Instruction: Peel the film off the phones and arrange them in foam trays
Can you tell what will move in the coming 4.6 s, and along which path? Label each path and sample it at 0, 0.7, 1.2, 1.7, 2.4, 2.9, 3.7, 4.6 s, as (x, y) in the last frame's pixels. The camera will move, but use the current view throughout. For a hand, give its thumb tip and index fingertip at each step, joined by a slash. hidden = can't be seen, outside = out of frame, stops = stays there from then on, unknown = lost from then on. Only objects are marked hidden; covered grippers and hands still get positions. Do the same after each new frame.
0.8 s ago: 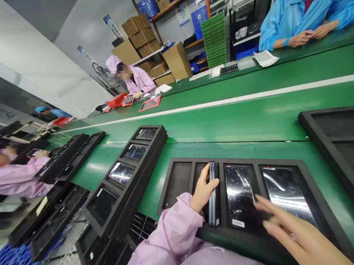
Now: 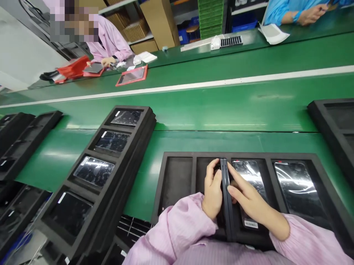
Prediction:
dark smartphone: (225, 197) (230, 204) (231, 218) (228, 227) (229, 238) (232, 233) (218, 198) (215, 199)
dark smartphone: (229, 197) (231, 230) (232, 228) (229, 243) (231, 255) (235, 249) (222, 196) (220, 198)
left hand: (219, 169)/(219, 160) (208, 188)/(221, 180) (229, 216)/(227, 213) (227, 224)/(228, 220) (226, 232)/(229, 222) (230, 229)/(231, 220) (219, 190)/(219, 196) (213, 181)/(206, 192)
right hand: (227, 185)/(225, 162) (244, 216)/(231, 212) (232, 230)/(229, 217) (231, 257)/(226, 229) outside/(226, 240) (236, 263)/(230, 233) (231, 260)/(228, 226) (211, 180)/(223, 187)

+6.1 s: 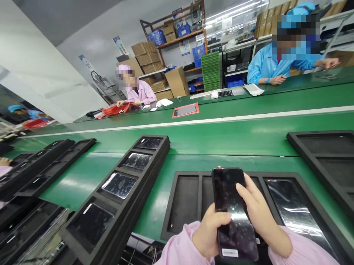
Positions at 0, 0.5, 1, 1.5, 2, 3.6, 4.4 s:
dark smartphone: (234, 213) (255, 226) (242, 217) (236, 213) (228, 211) hidden hidden
left hand: (229, 214)/(235, 203) (252, 246)/(258, 232) (238, 233)/(241, 222) (221, 193)/(229, 190) (212, 192)/(222, 195) (211, 215)/(210, 217) (207, 191)/(214, 191)
right hand: (237, 181)/(232, 168) (269, 212)/(256, 218) outside (238, 180)/(242, 191) (236, 176)/(231, 177) outside/(213, 259) (220, 189)/(221, 192)

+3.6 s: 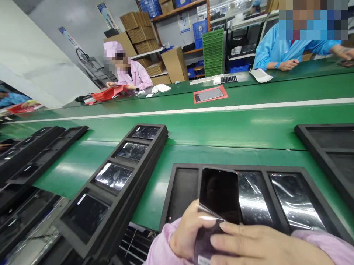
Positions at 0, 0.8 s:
dark smartphone: (219, 213) (221, 206)
left hand: (216, 215)/(214, 216) (212, 187)/(218, 187)
right hand: outside/(218, 264) (226, 185)/(226, 187)

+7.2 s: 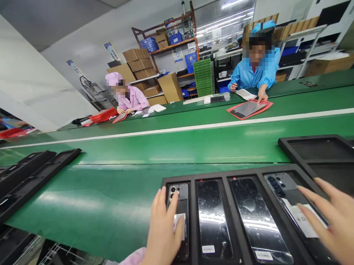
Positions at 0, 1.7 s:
dark smartphone: (178, 219) (181, 213)
dark smartphone: (213, 219) (221, 217)
dark smartphone: (259, 219) (271, 214)
dark smartphone: (296, 210) (300, 203)
left hand: (180, 214)/(180, 193) (217, 232)/(222, 223)
right hand: (299, 203)/(294, 191) (282, 218)/(276, 215)

